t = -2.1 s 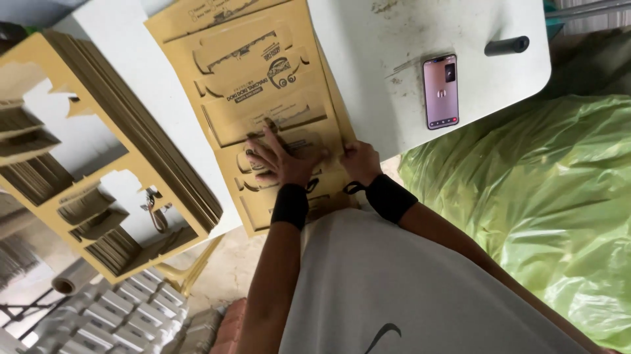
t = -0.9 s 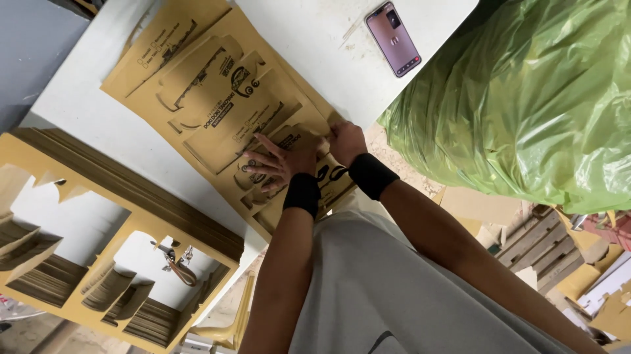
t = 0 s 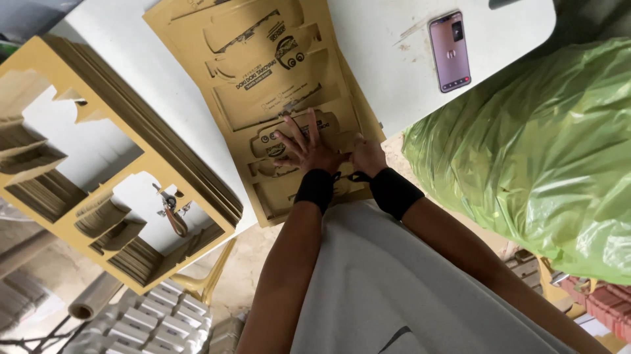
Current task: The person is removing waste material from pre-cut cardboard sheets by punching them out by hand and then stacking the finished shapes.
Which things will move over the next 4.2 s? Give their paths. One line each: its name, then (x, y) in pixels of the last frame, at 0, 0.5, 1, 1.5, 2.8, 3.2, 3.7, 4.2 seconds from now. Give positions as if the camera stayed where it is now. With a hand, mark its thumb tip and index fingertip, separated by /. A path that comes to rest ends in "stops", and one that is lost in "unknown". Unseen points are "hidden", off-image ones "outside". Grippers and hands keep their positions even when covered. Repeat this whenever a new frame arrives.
left hand: (354, 154)/(309, 107) (357, 151)/(310, 104) (350, 132)/(288, 110) (347, 131)/(289, 108) (344, 137)/(284, 109) (265, 137)/(253, 126) (257, 137)/(253, 133) (255, 138)/(235, 111)
right hand: (358, 134)/(351, 156) (355, 136)/(355, 144) (363, 134)/(359, 144) (362, 132)/(363, 145) (356, 125)/(360, 146) (360, 125)/(365, 147) (366, 123)/(362, 142) (364, 128)/(362, 151)

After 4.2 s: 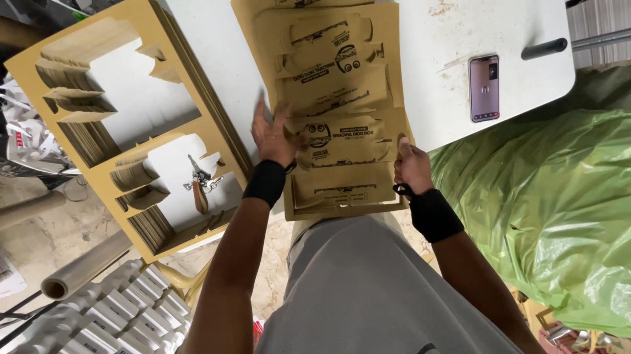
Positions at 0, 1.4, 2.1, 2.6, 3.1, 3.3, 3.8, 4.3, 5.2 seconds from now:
brown die-cut cardboard sheet frames: (340, 114) (475, 203) (290, 351) outside (193, 352) (151, 323) (101, 225) (110, 193) (174, 143)
left hand: (300, 132)/(289, 104) (445, 218)/(443, 196) outside outside outside outside (53, 285)/(18, 268) (42, 246)/(4, 227) (141, 182)/(121, 166)
right hand: (405, 138)/(400, 159) (495, 182)/(474, 165) (335, 293)/(329, 275) (264, 325)/(254, 306) (243, 285)/(229, 265) (211, 254)/(195, 237) (196, 184)/(174, 157) (215, 180)/(204, 147) (229, 141)/(225, 118)

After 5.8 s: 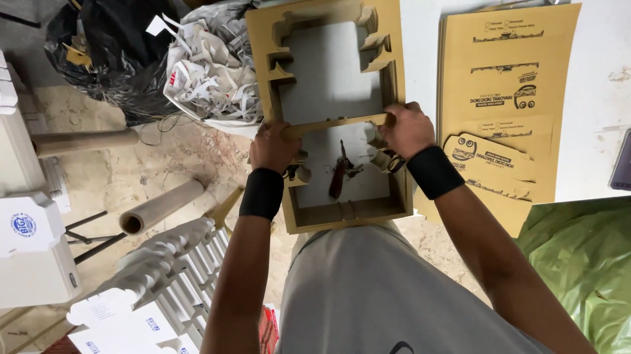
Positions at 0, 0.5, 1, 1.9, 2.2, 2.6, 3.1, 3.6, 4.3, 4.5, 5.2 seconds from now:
brown die-cut cardboard sheet frames: (335, 123) (336, 121) (337, 123) (335, 122) (336, 123) (340, 124) (341, 124) (341, 124) (349, 124) stops
right hand: (383, 128)/(386, 112) (381, 127)/(387, 112) (382, 128)/(388, 111) (372, 17)/outside (374, 18)/outside (374, 22)/outside (377, 24)/outside (371, 23)/outside (375, 13)/outside (373, 14)/outside (378, 16)/outside

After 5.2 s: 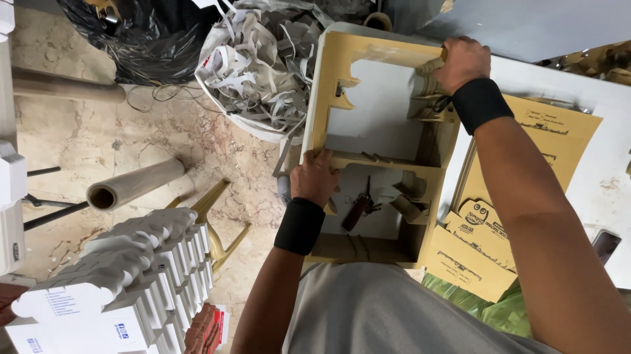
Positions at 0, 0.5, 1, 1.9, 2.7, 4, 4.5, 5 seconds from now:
bunch of printed cardboard box blanks: (473, 248) (473, 248) (473, 248) (473, 248) (473, 248) (459, 243) (469, 256) (462, 249)
single printed cardboard box blank: hidden hidden hidden hidden hidden (463, 238) (466, 243) (560, 288)
left hand: (332, 172)/(328, 153) (341, 168)/(331, 153) (299, 159)/(289, 143) (289, 278)/(286, 273) (329, 343)/(324, 337) (450, 248)/(438, 221) (464, 261)/(443, 243) (458, 251)/(438, 240)
right hand: (438, 73)/(447, 56) (471, 97)/(484, 82) (462, 318)/(461, 321) (489, 292)/(487, 292) outside (508, 252)/(509, 250) (516, 258)/(520, 260) (587, 335)/(589, 342)

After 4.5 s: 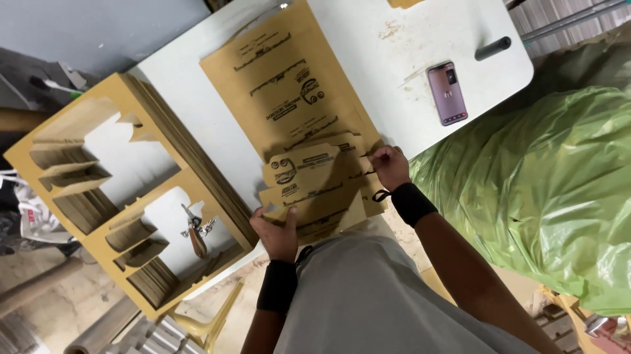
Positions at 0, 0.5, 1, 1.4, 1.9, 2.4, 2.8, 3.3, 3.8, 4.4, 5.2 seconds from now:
bunch of printed cardboard box blanks: (317, 195) (327, 187) (336, 185) stops
single printed cardboard box blank: (317, 182) (433, 152) (485, 255) outside outside outside outside outside outside outside hidden
left hand: (293, 209)/(264, 209) (300, 200)/(280, 203) (397, 251)/(378, 216) (505, 349)/(530, 338) outside outside outside outside outside outside (462, 335)/(448, 324)
right hand: (371, 159)/(376, 158) (487, 175)/(491, 181) (524, 280)/(529, 285) outside outside outside outside outside outside outside unknown

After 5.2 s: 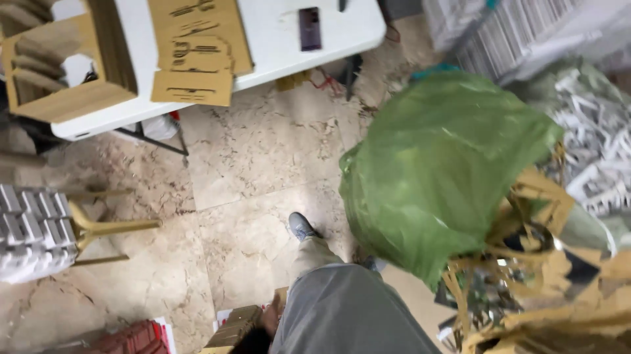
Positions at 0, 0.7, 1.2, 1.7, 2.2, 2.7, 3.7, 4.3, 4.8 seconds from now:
bunch of printed cardboard box blanks: (195, 71) (195, 71) (195, 71) (197, 73) (201, 81) (181, 42) (184, 19) outside outside

